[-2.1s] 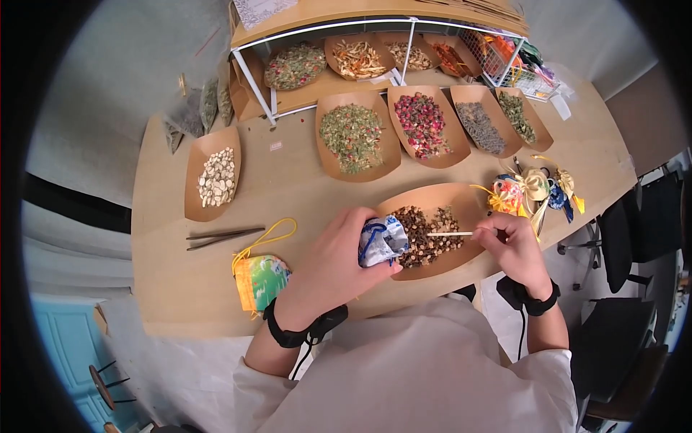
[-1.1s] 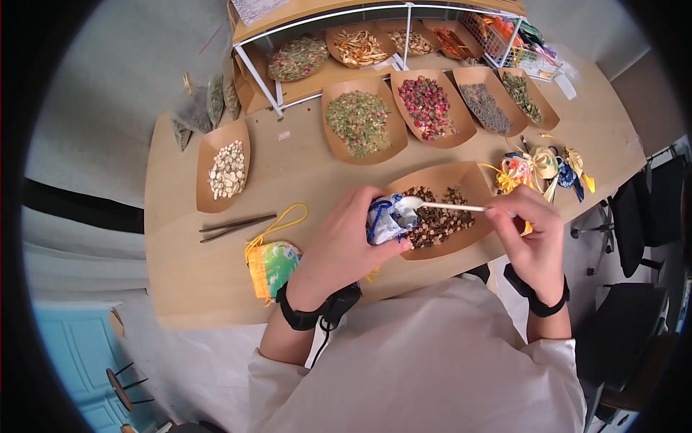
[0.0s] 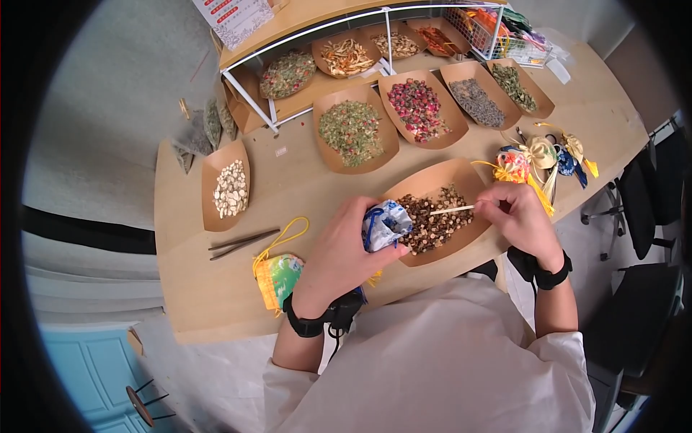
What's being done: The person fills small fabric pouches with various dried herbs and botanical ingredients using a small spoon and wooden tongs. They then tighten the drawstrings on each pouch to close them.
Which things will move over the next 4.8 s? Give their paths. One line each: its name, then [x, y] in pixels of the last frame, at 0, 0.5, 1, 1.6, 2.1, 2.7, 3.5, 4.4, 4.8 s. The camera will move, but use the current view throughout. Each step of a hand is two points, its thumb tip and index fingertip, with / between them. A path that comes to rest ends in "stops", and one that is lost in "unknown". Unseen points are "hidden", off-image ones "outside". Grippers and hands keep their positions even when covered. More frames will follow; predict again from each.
small white spoon: [449, 210] [454, 199] [448, 205] [451, 206] [454, 202] [460, 191] [451, 201] [447, 213] [452, 205]
right hand: [484, 207]/[479, 208] [491, 196]/[485, 201] [489, 202]/[485, 202] [485, 203]/[482, 202] [486, 201]/[481, 205] [494, 194]/[491, 191] [483, 200]/[478, 204] [480, 210]/[476, 210] [483, 203]/[480, 207]

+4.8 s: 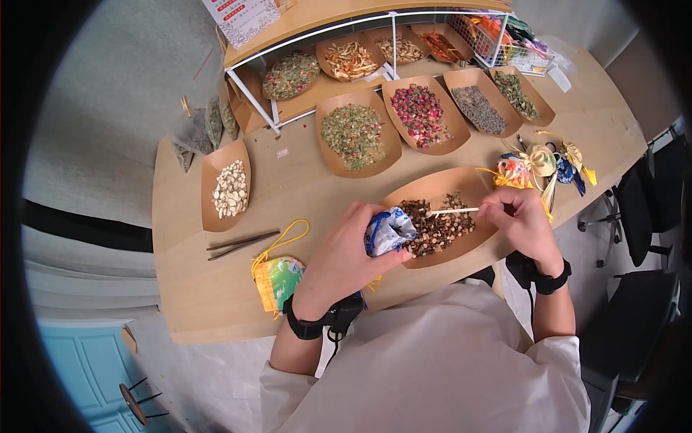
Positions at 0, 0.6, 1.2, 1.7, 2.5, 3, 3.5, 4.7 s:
small white spoon: [453, 211] [439, 220] [449, 219] [448, 214] [455, 223] [451, 213] [465, 198] [450, 212]
right hand: [484, 210]/[480, 213] [478, 219]/[476, 217] [484, 217]/[479, 216] [480, 214]/[477, 215] [489, 220]/[484, 222] [482, 215]/[480, 217] [498, 202]/[496, 199] [483, 212]/[480, 214]

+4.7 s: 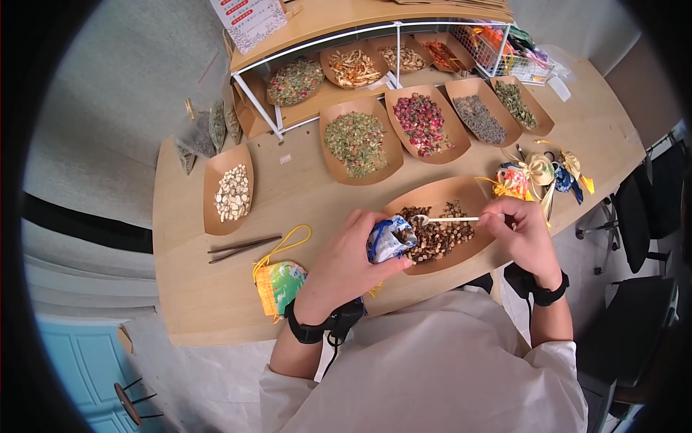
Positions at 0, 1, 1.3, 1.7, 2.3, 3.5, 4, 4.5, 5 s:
blue and white floral drawstring pouch: hidden [385, 237] [381, 232] [367, 221] [370, 245] [378, 247] [389, 250] [388, 249] [382, 249]
small white spoon: [450, 220] [449, 210] [457, 202] [463, 198] [448, 231] [497, 222] [466, 237] [448, 235] [447, 230]
right hand: [483, 220]/[479, 222] [488, 218]/[486, 217] [494, 212]/[492, 211] [500, 211]/[498, 212] [488, 236]/[484, 234] [530, 218]/[529, 212] [493, 240]/[496, 233] [473, 236]/[472, 229] [473, 228]/[473, 223]

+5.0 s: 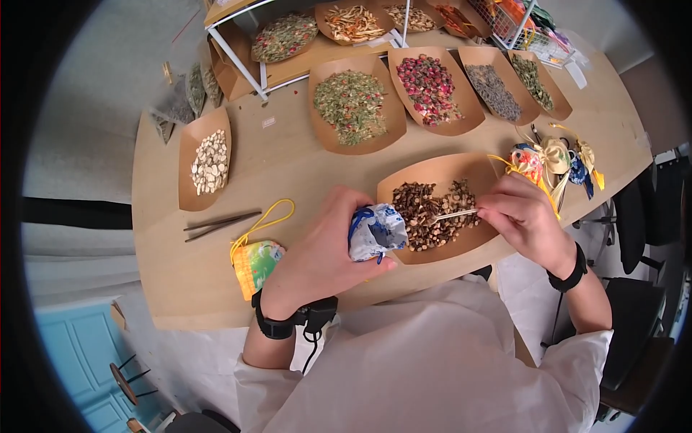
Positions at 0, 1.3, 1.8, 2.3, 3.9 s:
small white spoon: [453, 214] [448, 205] [442, 209] [460, 169] [444, 209]
right hand: [483, 215]/[483, 209] [479, 204]/[478, 199] [482, 207]/[479, 200] [495, 172]/[493, 162] [476, 207]/[476, 203]

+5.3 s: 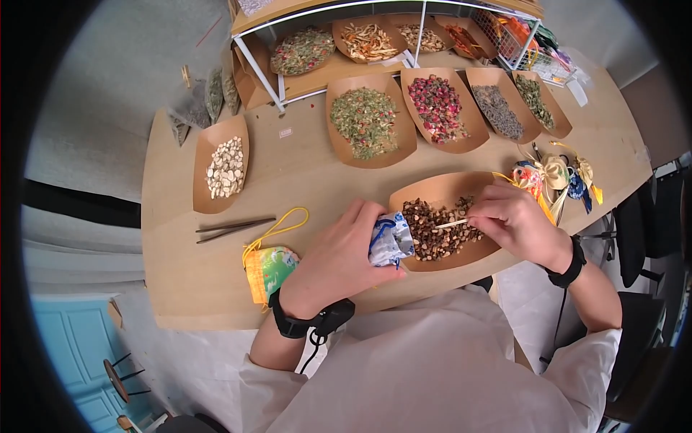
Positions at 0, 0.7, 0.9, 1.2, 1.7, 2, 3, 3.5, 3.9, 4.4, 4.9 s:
small white spoon: [450, 224] [446, 207] [463, 194] [446, 220] [446, 218] [452, 209] [457, 216] [483, 202] [449, 221] [457, 215] [454, 248]
right hand: [477, 223]/[475, 218] [487, 212]/[485, 207] [495, 200]/[493, 193] [476, 219]/[475, 215] [479, 218]/[478, 213] [493, 211]/[497, 205] [486, 212]/[485, 210] [513, 200]/[512, 196] [477, 216]/[474, 214] [485, 211]/[484, 211] [519, 264]/[510, 244]

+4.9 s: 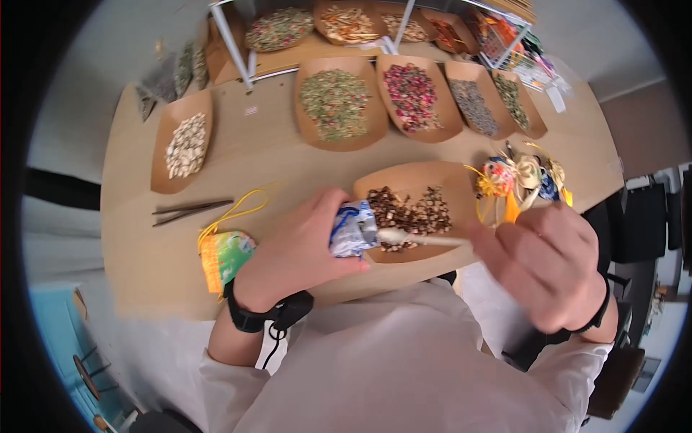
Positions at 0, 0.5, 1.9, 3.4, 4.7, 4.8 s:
small white spoon: [426, 239] [439, 351] [425, 218] [423, 206] [414, 205] [423, 203]
right hand: [495, 259]/[488, 237] [492, 330]/[455, 374] [457, 217]/[455, 214] [453, 201]/[451, 200] [444, 199]/[444, 197] [453, 198]/[451, 197]

